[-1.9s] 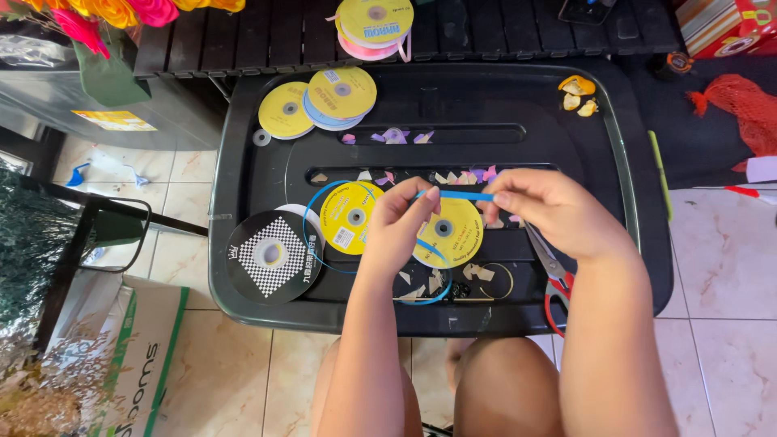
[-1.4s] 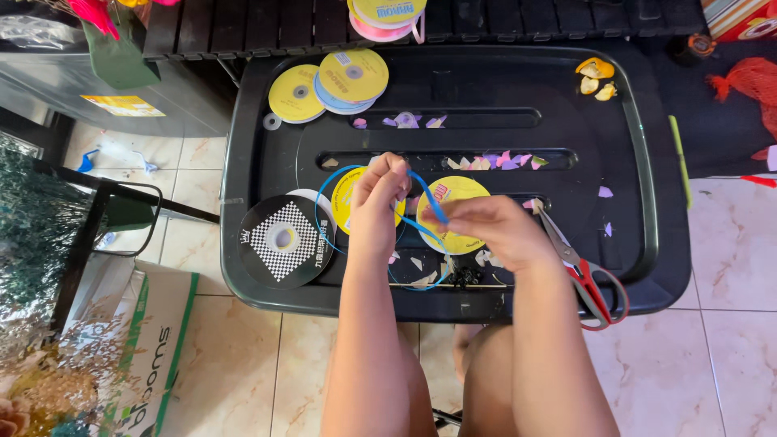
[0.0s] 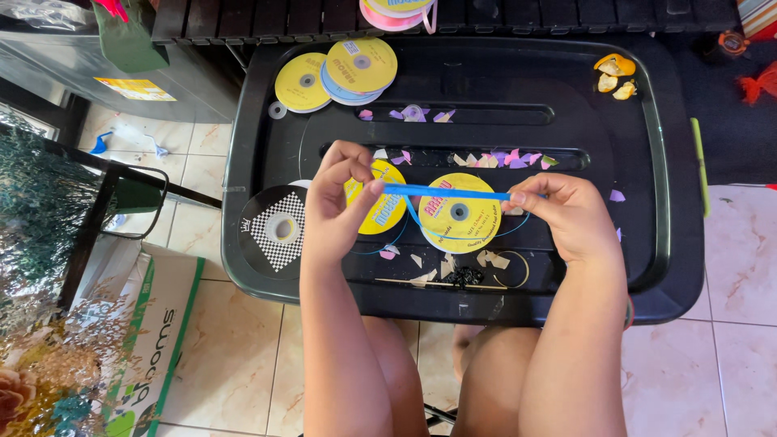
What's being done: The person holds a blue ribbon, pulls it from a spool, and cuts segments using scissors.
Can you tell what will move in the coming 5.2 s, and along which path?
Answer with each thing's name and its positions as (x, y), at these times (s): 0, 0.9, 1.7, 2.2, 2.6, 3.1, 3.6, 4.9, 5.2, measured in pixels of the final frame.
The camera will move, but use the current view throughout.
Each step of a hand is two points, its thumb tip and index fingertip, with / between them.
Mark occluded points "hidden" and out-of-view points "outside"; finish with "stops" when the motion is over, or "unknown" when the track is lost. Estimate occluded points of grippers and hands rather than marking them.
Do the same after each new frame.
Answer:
blue ribbon: (444, 193) (433, 171) (436, 174) (433, 182) (433, 184) (434, 176) (435, 176) (442, 178) (444, 178)
left hand: (381, 181)/(375, 198) (342, 156)/(352, 170) (346, 165)/(350, 156) (352, 173)/(342, 159) (347, 175)/(339, 162) (348, 175)/(343, 161) (339, 174)/(334, 165) (344, 181)/(344, 162) (346, 185)/(354, 180)
right hand: (510, 199)/(513, 201) (519, 181)/(516, 181) (525, 181)/(533, 170) (522, 191)/(522, 167) (522, 191)/(524, 180) (530, 182)/(533, 172) (533, 182)/(544, 165) (541, 178)/(546, 157) (540, 177)/(534, 165)

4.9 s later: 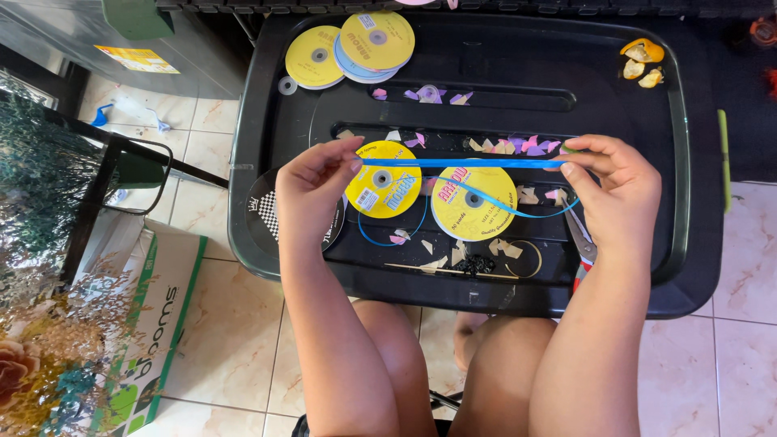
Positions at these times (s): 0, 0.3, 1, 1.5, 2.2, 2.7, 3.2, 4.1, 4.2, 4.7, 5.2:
blue ribbon: (460, 163) (462, 163) (451, 165) (448, 167) (444, 168) (429, 166) (424, 166) (418, 164) (418, 165) (423, 177) (427, 187)
left hand: (358, 162)/(360, 143) (360, 166)/(368, 162) (348, 156)/(348, 151) (344, 153)/(343, 152) (340, 154)/(337, 158) (334, 151)/(324, 151) (333, 151)/(316, 141) (317, 146)/(290, 131) (317, 147)/(289, 131) (399, 164)/(383, 127) (412, 182)/(397, 139)
right hand: (562, 167)/(569, 144) (562, 166)/(556, 153) (557, 178)/(557, 172) (554, 180)/(551, 181) (550, 180)/(546, 182) (524, 183)/(524, 176) (518, 181)/(517, 176) (522, 178)/(513, 171) (524, 174)/(513, 173) (448, 193)/(446, 154) (431, 195)/(428, 198)

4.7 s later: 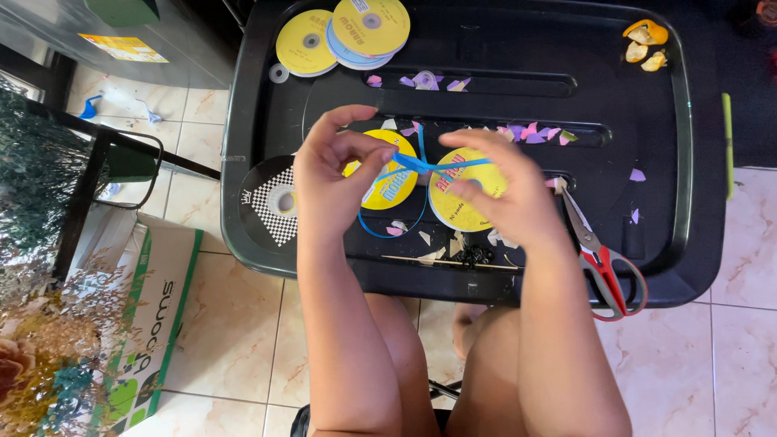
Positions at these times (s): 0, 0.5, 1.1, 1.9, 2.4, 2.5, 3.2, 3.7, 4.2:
blue ribbon: (419, 165) (423, 176) (421, 166) (438, 177) (438, 173) (438, 173) (437, 165) (439, 159) (451, 152)
left hand: (394, 152)/(376, 113) (408, 171)/(391, 126) (347, 157)/(314, 122) (371, 166)/(357, 142) (361, 165)/(346, 140) (360, 165)/(345, 140) (354, 159)/(344, 140) (354, 160)/(334, 134) (352, 156)/(356, 139)
right hand: (445, 182)/(443, 141) (428, 184)/(425, 187) (504, 172)/(492, 174) (539, 178)/(526, 177) (530, 184)/(522, 160) (524, 183)/(516, 165) (526, 180)/(524, 170) (533, 167)/(542, 155) (555, 148)/(559, 131)

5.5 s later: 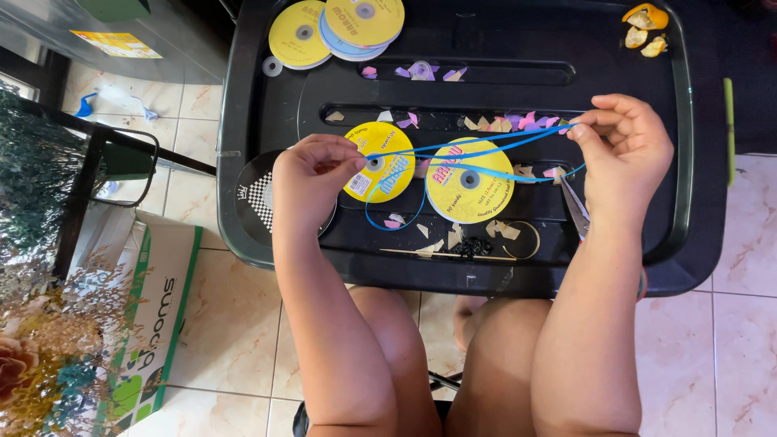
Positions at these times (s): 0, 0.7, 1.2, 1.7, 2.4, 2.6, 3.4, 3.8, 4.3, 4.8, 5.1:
blue ribbon: (467, 146) (464, 143) (461, 143) (458, 143) (444, 144) (446, 144) (442, 144) (445, 145) (443, 145) (474, 169) (497, 182)
left hand: (362, 163)/(362, 156) (362, 162)/(349, 163) (354, 155)/(346, 155) (354, 148)/(336, 153) (342, 145)/(305, 145) (340, 145)/(303, 145) (337, 147)/(299, 146) (335, 147)/(300, 146) (334, 147)/(307, 146) (455, 152)/(459, 130) (503, 189)/(503, 185)
right hand: (575, 126)/(594, 102) (571, 132)/(580, 116) (572, 134)/(585, 114) (561, 136)/(576, 122) (554, 142)/(554, 141) (555, 143)/(560, 139) (547, 144)/(576, 117) (557, 139)/(582, 118) (553, 136)/(578, 116) (501, 158)/(520, 119) (512, 174)/(528, 137)

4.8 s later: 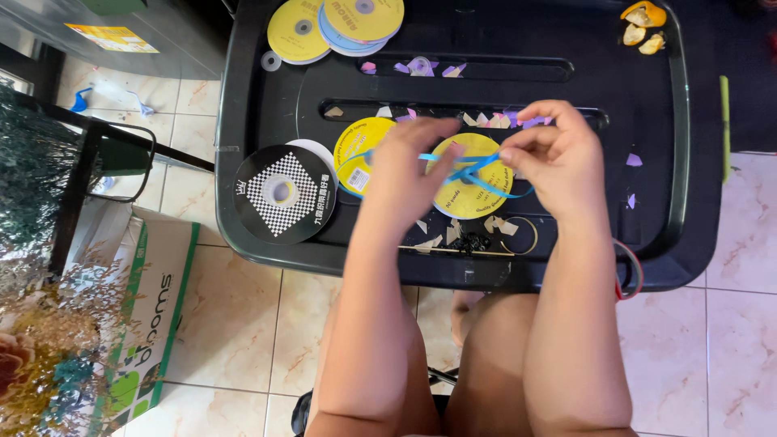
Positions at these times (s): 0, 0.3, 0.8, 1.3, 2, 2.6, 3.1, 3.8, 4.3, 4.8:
blue ribbon: (474, 165) (497, 178) (495, 187) (493, 188) (497, 193) (493, 200) (425, 171) (354, 340) (485, 222) (471, 218)
red and grey scissors: (626, 267) (626, 267) (590, 241) (577, 246) (535, 254) (529, 253) (592, 238) stops
left hand: (455, 147)/(460, 125) (502, 185)/(503, 181) (479, 194)/(485, 206) (477, 194)/(478, 206) (484, 206)/(487, 213) (481, 208)/(485, 215) (433, 153)/(446, 151) (333, 378)/(350, 309) (485, 207)/(495, 197) (464, 198)/(500, 196)
right hand: (500, 154)/(520, 115) (512, 170)/(527, 133) (603, 247)/(609, 225) (577, 266)/(587, 240) (532, 287)/(505, 239) (519, 280)/(509, 243) (583, 257)/(602, 234) (468, 265)/(471, 269) (478, 258)/(484, 249) (472, 251)/(479, 246)

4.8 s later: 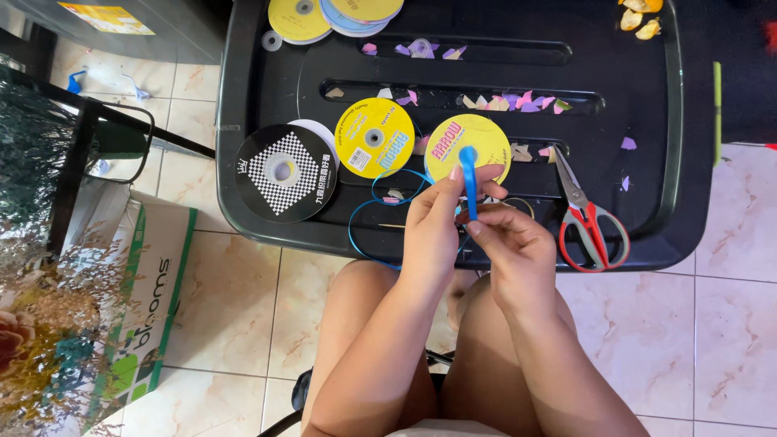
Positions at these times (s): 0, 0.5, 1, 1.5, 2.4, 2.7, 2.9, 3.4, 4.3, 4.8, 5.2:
blue ribbon: (470, 192) (469, 202) (469, 202) (365, 218) (282, 269) (257, 263) (312, 264) (361, 267) (283, 266) (315, 257) (349, 290)
yellow ribbon spool with blue lettering: (374, 138) (374, 138) (374, 138) (382, 155) (424, 190) (434, 198) stops
left hand: (464, 168)/(499, 167) (475, 176)/(494, 169) (464, 175)/(477, 172) (178, 192)/(181, 176) outside outside (223, 300)/(264, 278) (237, 256)/(256, 248) outside/(14, 330) (190, 301)/(217, 276) (237, 295)/(247, 298)
right hand: (470, 226)/(476, 221) (466, 227)/(473, 221) (474, 215)/(462, 212) (520, 239)/(511, 256) (541, 242)/(535, 260) (499, 248)/(485, 224) (414, 307)/(370, 253) (473, 285)/(458, 306) (532, 208)/(524, 224) (423, 279)/(398, 227) (448, 293)/(436, 309)

